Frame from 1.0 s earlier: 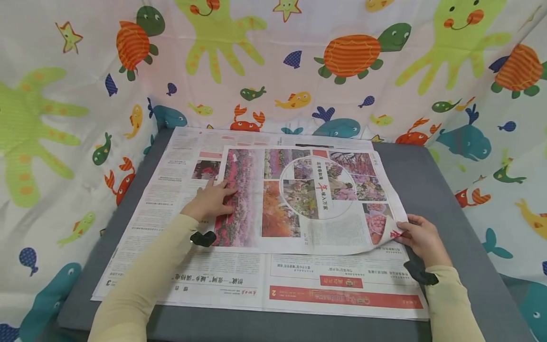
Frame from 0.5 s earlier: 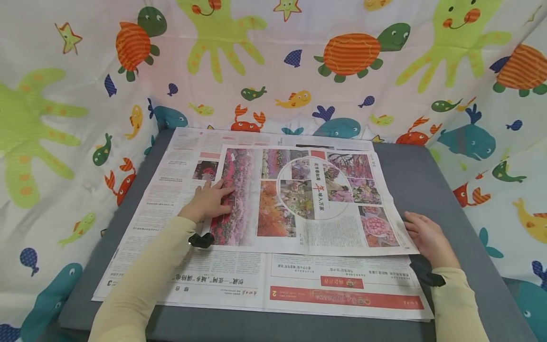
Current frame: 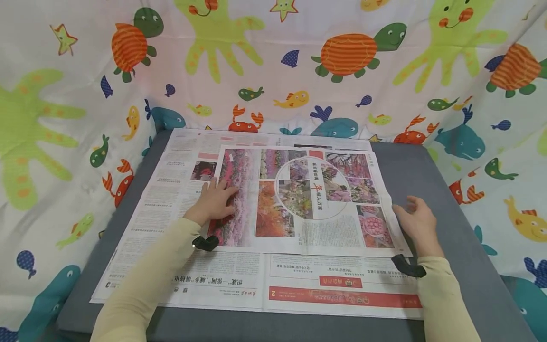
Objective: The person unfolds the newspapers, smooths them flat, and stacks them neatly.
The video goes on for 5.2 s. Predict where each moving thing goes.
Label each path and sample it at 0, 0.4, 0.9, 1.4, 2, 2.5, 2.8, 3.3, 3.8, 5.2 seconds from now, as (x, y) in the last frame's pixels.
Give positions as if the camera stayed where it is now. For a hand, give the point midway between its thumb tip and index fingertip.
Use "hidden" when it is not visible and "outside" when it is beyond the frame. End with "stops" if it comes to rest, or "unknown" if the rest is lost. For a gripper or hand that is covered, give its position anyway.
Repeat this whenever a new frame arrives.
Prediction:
newspaper with colorful flower photos: (305, 197) (305, 196) (302, 198) (292, 215) (294, 211) stops
right hand: (393, 199) (325, 205) (318, 200) (299, 190) (283, 187) (284, 184) (283, 184) (266, 186) (238, 203) (233, 219)

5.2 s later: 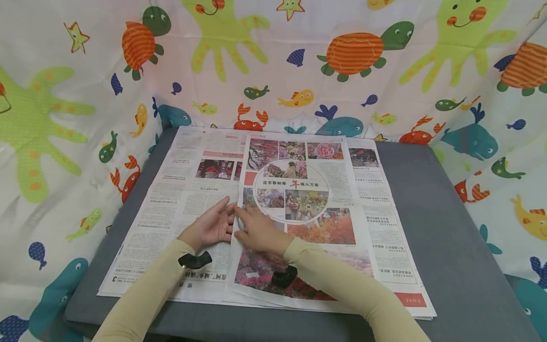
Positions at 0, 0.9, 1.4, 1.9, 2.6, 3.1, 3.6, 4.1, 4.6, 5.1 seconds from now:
newspaper with colorful flower photos: (297, 207) (282, 211) (282, 205) (278, 207) stops
left hand: (240, 199) (204, 198) unknown
right hand: (238, 217) (340, 158) (407, 203) (399, 238) (403, 240) (404, 239) unknown

